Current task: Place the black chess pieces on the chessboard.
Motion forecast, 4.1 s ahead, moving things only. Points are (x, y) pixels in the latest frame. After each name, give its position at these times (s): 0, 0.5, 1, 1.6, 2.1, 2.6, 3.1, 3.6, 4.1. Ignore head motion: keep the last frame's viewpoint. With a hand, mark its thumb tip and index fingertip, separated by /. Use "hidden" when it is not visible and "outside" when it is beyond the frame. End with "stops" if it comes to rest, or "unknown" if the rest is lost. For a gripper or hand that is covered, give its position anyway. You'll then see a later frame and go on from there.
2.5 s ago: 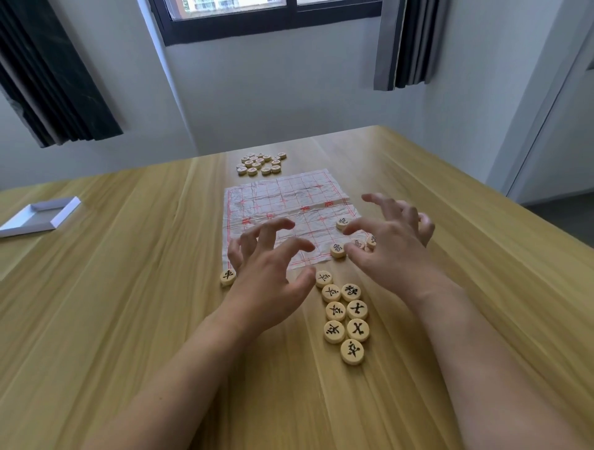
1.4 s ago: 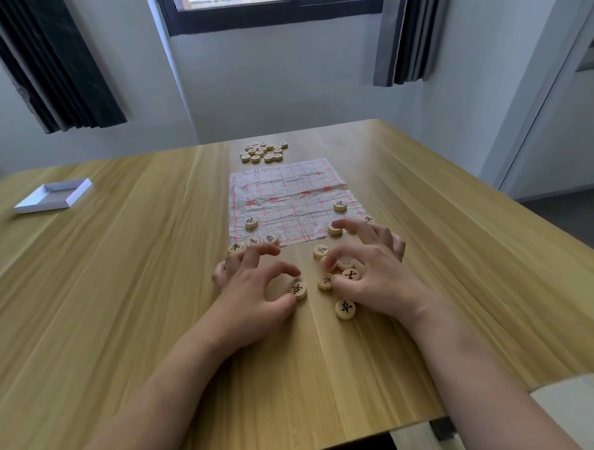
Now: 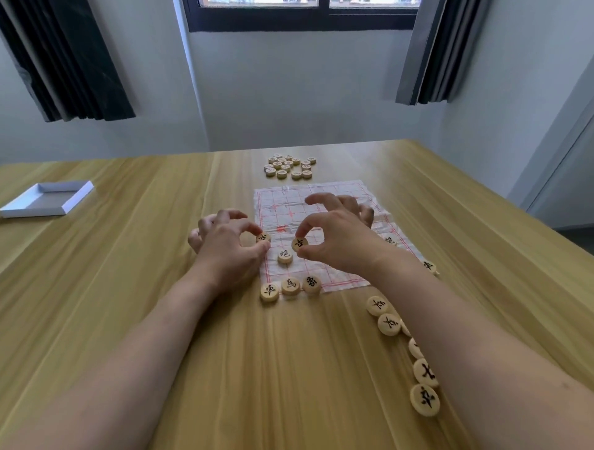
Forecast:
black soldier chess piece: (300, 243) (317, 229) (389, 211) (406, 222) (399, 227) stops
black soldier chess piece: (389, 324) (389, 324) (389, 324) (389, 324) (389, 324) (389, 324) (389, 324) (368, 332) (361, 330)
left hand: (270, 237)/(264, 232) (273, 242)/(267, 234) (326, 202)/(329, 195) (362, 208)/(364, 203) (363, 208)/(365, 202) (367, 249)/(374, 244) (375, 325)/(384, 312) (368, 339)/(378, 334) (378, 341)/(363, 321)
right hand: (294, 249)/(293, 238) (309, 230)/(311, 223) (382, 213)/(382, 207) (399, 227)/(400, 221) (391, 229)/(391, 222) (422, 221)/(423, 215) (403, 298)/(388, 294) (392, 303)/(378, 302) (376, 314)/(374, 303)

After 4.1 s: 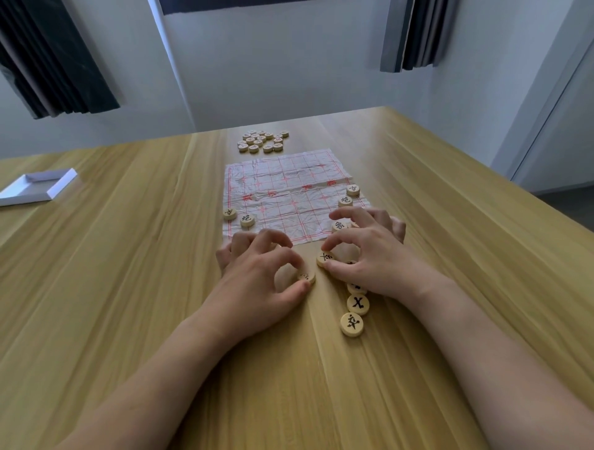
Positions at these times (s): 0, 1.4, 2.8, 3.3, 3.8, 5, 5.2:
black soldier chess piece: (305, 276) (263, 206) stops
black soldier chess piece: (325, 259) (321, 182) (325, 195) stops
black advisor chess piece: (356, 288) (356, 288) (356, 288) (356, 288) (356, 288) (369, 272) (368, 272)
black advisor chess piece: (358, 304) (358, 304) (358, 304) (358, 304) (358, 304) (307, 288) (307, 289)
left hand: (313, 281)/(305, 267) (273, 205)/(265, 202) (268, 186)/(268, 182) (279, 216)/(280, 209) (334, 296)/(324, 289) (322, 289)/(306, 273) (315, 288)/(315, 273)
right hand: (319, 262)/(319, 252) (313, 179)/(324, 177) (316, 190)/(322, 181) (331, 197)/(328, 187) (353, 251)/(357, 252) (362, 271)/(364, 258) (360, 276)/(371, 266)

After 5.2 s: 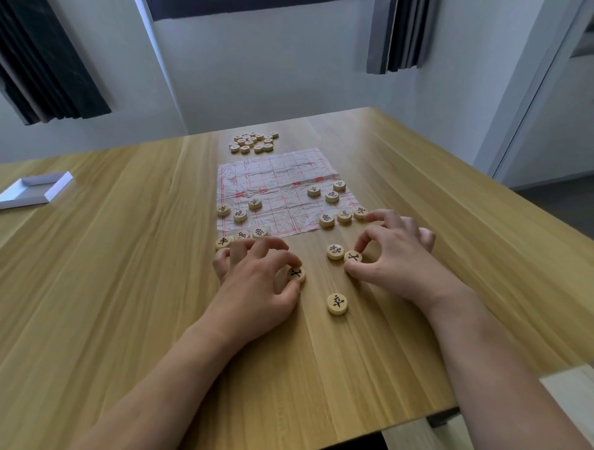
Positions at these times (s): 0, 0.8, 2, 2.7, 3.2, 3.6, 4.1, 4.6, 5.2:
black soldier chess piece: (337, 303) (337, 303) (337, 303) (338, 303) (315, 291) (308, 291) (295, 280) (248, 209) (271, 193)
black advisor chess piece: (353, 258) (352, 242) (309, 222) stops
black advisor chess piece: (296, 275) (295, 275) (276, 230) stops
black general chess piece: (335, 251) (335, 251) (335, 251) (333, 253) (336, 252) (334, 252) (322, 236) (294, 227) (293, 227)
left hand: (304, 273)/(303, 260) (305, 275)/(299, 267) (283, 229)/(277, 217) (339, 306)/(330, 282) (328, 299)/(305, 284) (322, 296)/(307, 274) (309, 284)/(292, 274) (258, 211)/(243, 205) (280, 191)/(270, 188)
right hand: (345, 262)/(355, 253) (343, 250)/(347, 238) (304, 220)/(305, 208) (331, 248)/(342, 241) (329, 252)/(334, 241) (328, 255)/(326, 243) (317, 242)/(313, 227) (285, 228)/(285, 218) (294, 211)/(299, 186)

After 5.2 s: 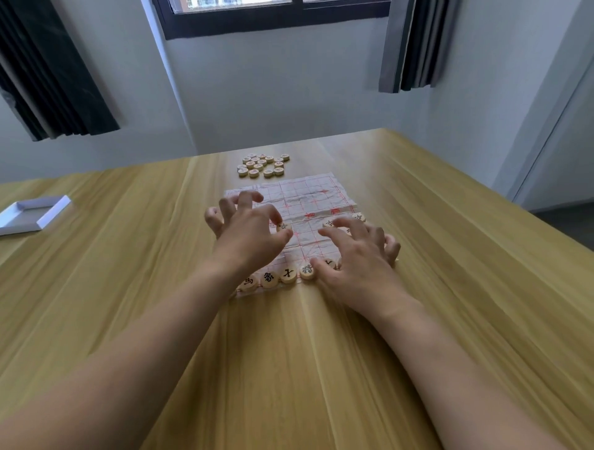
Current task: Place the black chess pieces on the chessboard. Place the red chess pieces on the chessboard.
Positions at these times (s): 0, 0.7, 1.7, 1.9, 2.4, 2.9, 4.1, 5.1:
black soldier chess piece: (283, 228) (297, 233) stops
left hand: (293, 227)/(282, 222) (307, 228)/(292, 225) (274, 226)/(260, 205) (243, 230)/(228, 207) (215, 222)/(205, 206) (191, 121)/(192, 133) (493, 105)/(451, 132) (478, 71)/(448, 95)
right hand: (310, 253)/(316, 224) (312, 251)/(319, 218) (315, 256)/(322, 222) (298, 268)/(306, 227) (255, 232)/(266, 198) (242, 128)/(261, 120) (576, 98)/(534, 106) (516, 51)/(481, 62)

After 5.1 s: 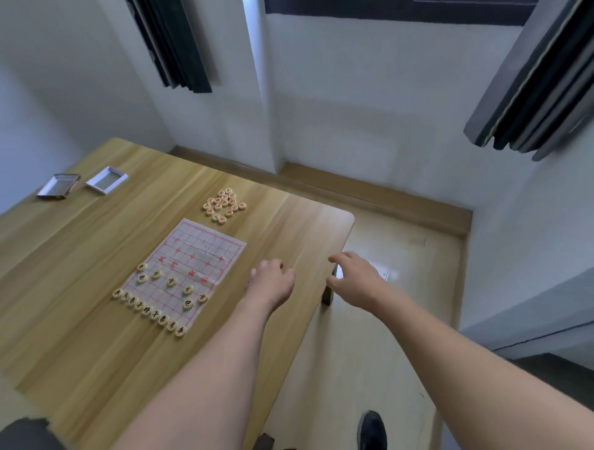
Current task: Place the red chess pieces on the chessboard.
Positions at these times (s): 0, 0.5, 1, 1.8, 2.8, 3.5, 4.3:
left hand: (288, 270)/(280, 265) (270, 210)/(263, 210) (226, 210)/(222, 212) (211, 208)/(207, 204) (200, 207)/(200, 205) (210, 197)/(209, 194) (209, 216)/(209, 211)
right hand: (330, 273)/(329, 254) (305, 208)/(304, 197) (251, 200)/(248, 194) (238, 210)/(242, 198) (229, 216)/(229, 211) (230, 210)/(232, 205) (230, 209)/(233, 205)

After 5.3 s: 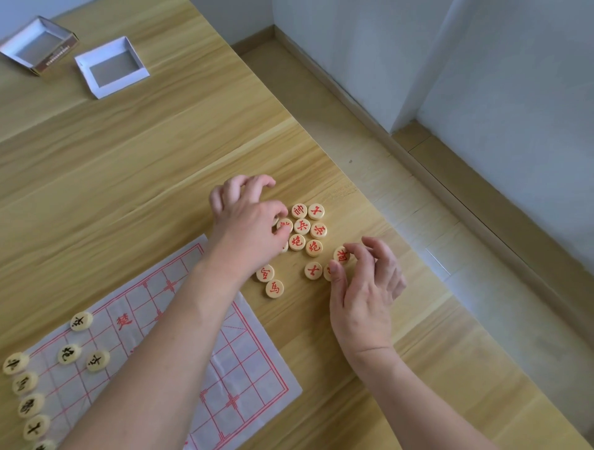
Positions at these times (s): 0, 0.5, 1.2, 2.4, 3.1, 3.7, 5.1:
red elephant chess piece: (342, 254) (338, 256) (337, 257) (253, 336) (256, 349) stops
red elephant chess piece: (284, 225) (286, 228) (284, 220) (213, 278) (213, 281) (212, 282) hidden
left hand: (287, 225)/(284, 219) (292, 226)/(281, 220) (288, 223)/(279, 222) (215, 284)/(207, 279) (209, 297)/(205, 282) (210, 300)/(214, 287) (267, 288)/(266, 272)
right hand: (339, 258)/(346, 248) (335, 260)/(344, 248) (334, 260)/(341, 246) (250, 342)/(255, 322) (250, 360)/(256, 330) (264, 331)/(272, 307) (281, 304)/(294, 285)

